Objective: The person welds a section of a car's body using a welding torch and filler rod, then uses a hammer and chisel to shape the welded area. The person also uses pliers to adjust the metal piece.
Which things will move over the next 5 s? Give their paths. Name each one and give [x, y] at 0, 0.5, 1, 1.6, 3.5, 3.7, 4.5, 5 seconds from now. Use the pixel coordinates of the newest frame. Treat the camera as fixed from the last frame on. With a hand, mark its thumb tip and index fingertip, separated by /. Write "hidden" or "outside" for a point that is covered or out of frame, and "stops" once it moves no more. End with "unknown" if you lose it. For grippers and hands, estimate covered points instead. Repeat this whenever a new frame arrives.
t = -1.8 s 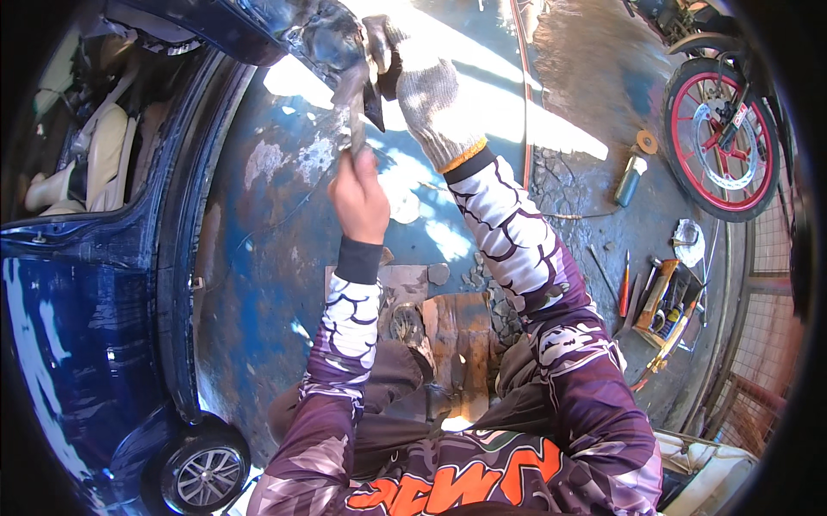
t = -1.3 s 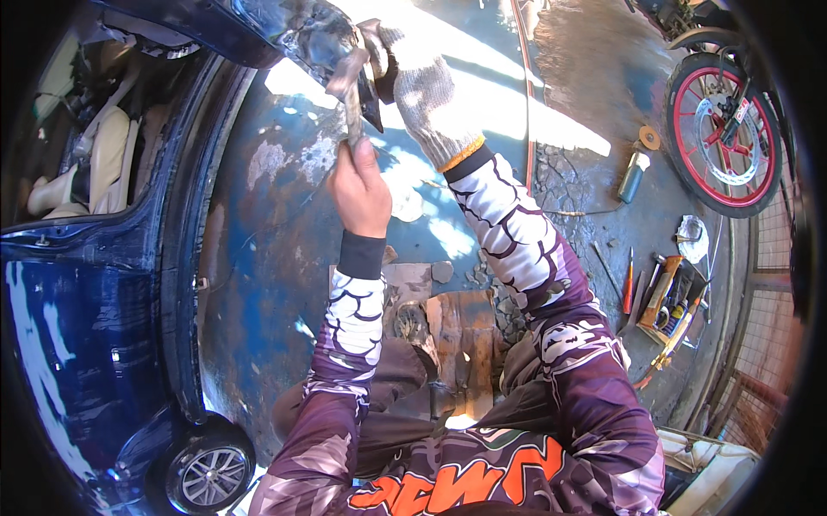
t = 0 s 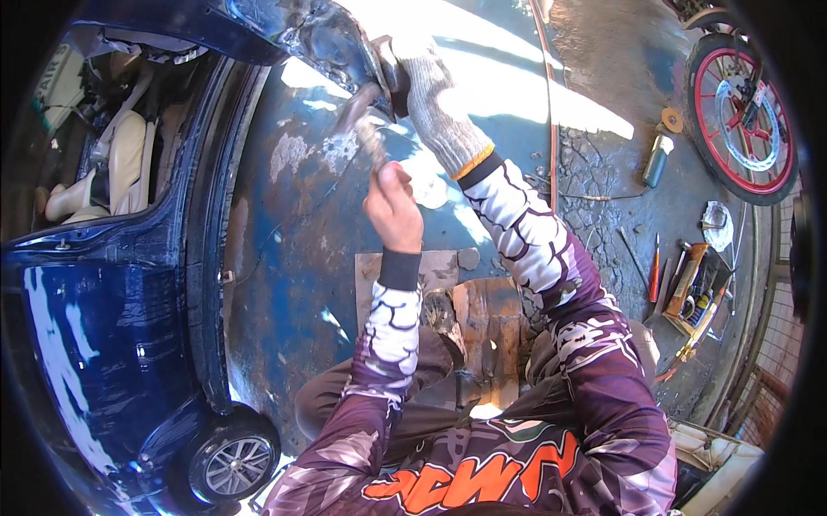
hammer with wooden handle: [366, 130] [363, 124] [292, 117] [321, 90] [318, 111] [314, 111] [369, 96] [386, 72]
dark metal dolly block: [392, 75] [384, 67] [356, 31] [353, 26] [344, 38] [346, 39] [406, 25] [412, 18]
left hand: [383, 169]/[407, 179] [374, 163]/[390, 169] [322, 169]/[347, 165] [331, 145]/[331, 139] [338, 149]/[331, 154] [339, 150]/[336, 151] [422, 136]/[417, 120] [435, 106]/[431, 100]
right hand: [397, 69]/[387, 58] [396, 50]/[384, 44] [378, 35]/[362, 28] [368, 30]/[352, 23] [372, 39]/[355, 25] [374, 40]/[357, 25] [410, 16]/outside outside

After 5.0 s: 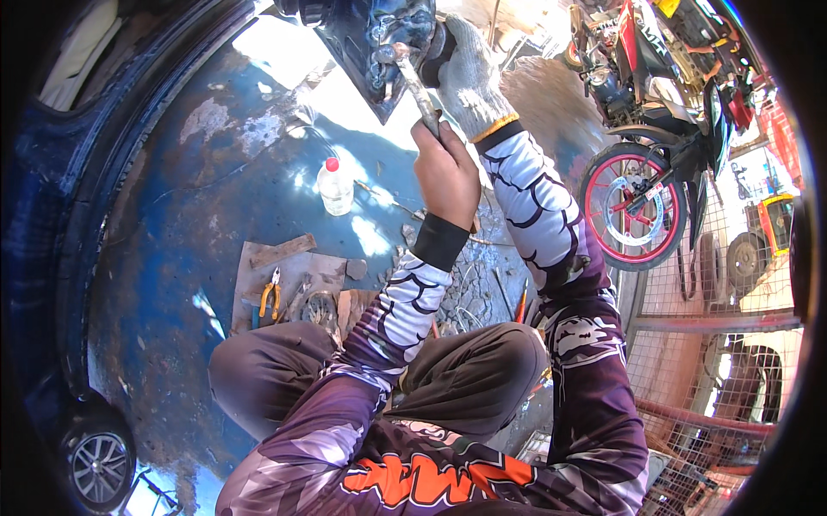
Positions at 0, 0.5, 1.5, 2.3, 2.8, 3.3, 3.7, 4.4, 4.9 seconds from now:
hammer with wooden handle: [413, 84] [374, 88] [391, 89] [364, 113] [351, 108] [351, 113] [376, 91] [402, 124] [420, 94]
dark metal dolly block: [435, 54] [429, 57] [425, 60] [423, 62] [416, 66] [411, 73] [420, 51] [432, 30] [458, 45]
left hand: [439, 125]/[430, 120] [435, 123]/[428, 127] [389, 127]/[386, 128] [375, 138]/[383, 144] [376, 136]/[386, 150] [376, 139]/[389, 159] [378, 133]/[388, 145] [393, 143]/[384, 127] [386, 117]/[357, 112]
right hand: [446, 30]/[430, 21] [427, 43]/[428, 22] [440, 25]/[416, 28] [443, 28]/[422, 29] [430, 32]/[411, 37] [414, 47]/[407, 48] [410, 34]/[412, 16] [434, 13]/[415, 8] [460, 35]/[452, 26]

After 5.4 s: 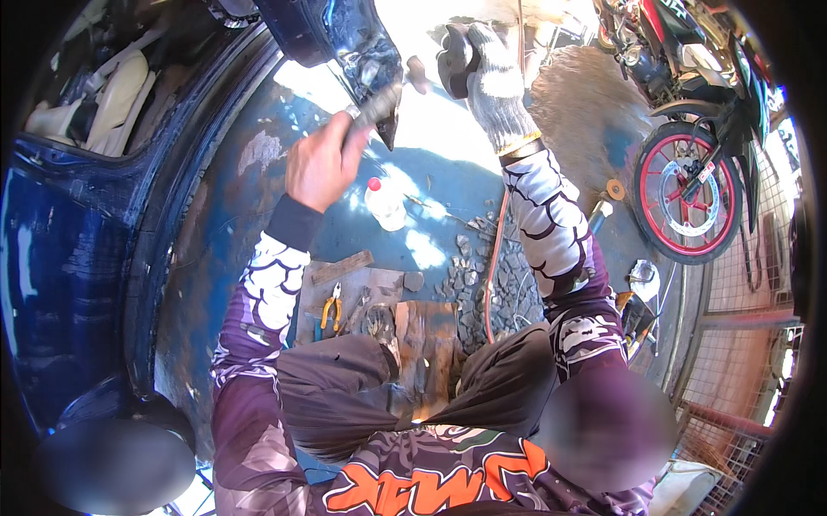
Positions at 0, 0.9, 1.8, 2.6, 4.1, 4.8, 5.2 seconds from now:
hammer with wooden handle: [385, 101] [383, 123] [408, 96] [386, 94] [331, 125] [350, 129] [370, 106]
dark metal dolly block: [454, 61] [431, 55] [417, 49] [410, 40] [385, 49] [391, 54] [389, 60]
left hand: [374, 133]/[353, 126] [389, 159]/[400, 157] [415, 133]/[429, 135] [407, 133]/[417, 123] [350, 143]/[406, 148] [370, 155]/[415, 162] [379, 145]/[415, 160]
right hand: [464, 41]/[455, 35] [433, 38]/[419, 21] [422, 48]/[401, 24] [404, 34]/[394, 15] [382, 22]/[366, 22] [382, 31]/[375, 29] [382, 39]/[370, 34]

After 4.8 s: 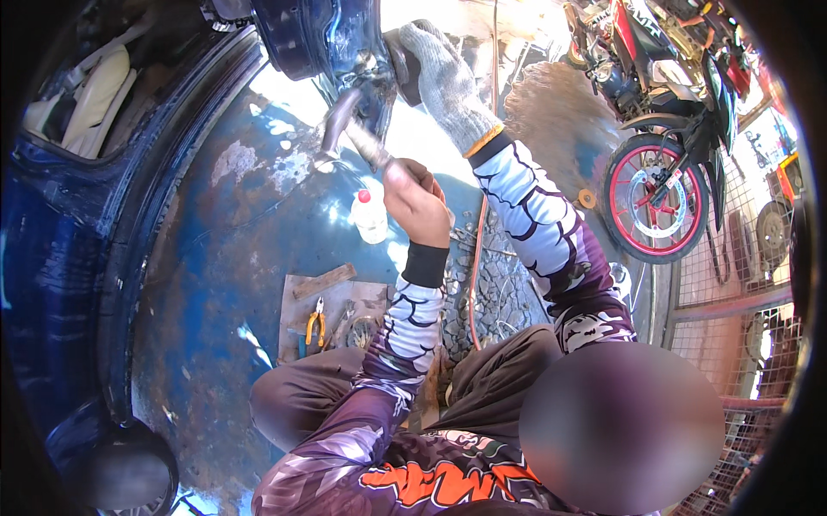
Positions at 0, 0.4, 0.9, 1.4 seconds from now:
hammer with wooden handle: [360, 138] [381, 117] [378, 117] [342, 169]
dark metal dolly block: [404, 67] [402, 73] [400, 85] [402, 95]
left hand: [383, 165]/[421, 174] [390, 155]/[420, 172] [383, 155]/[418, 168] [361, 198]/[385, 198]
right hand: [400, 44]/[391, 41] [398, 51]/[385, 45] [403, 67]/[394, 58] [404, 79]/[399, 63]

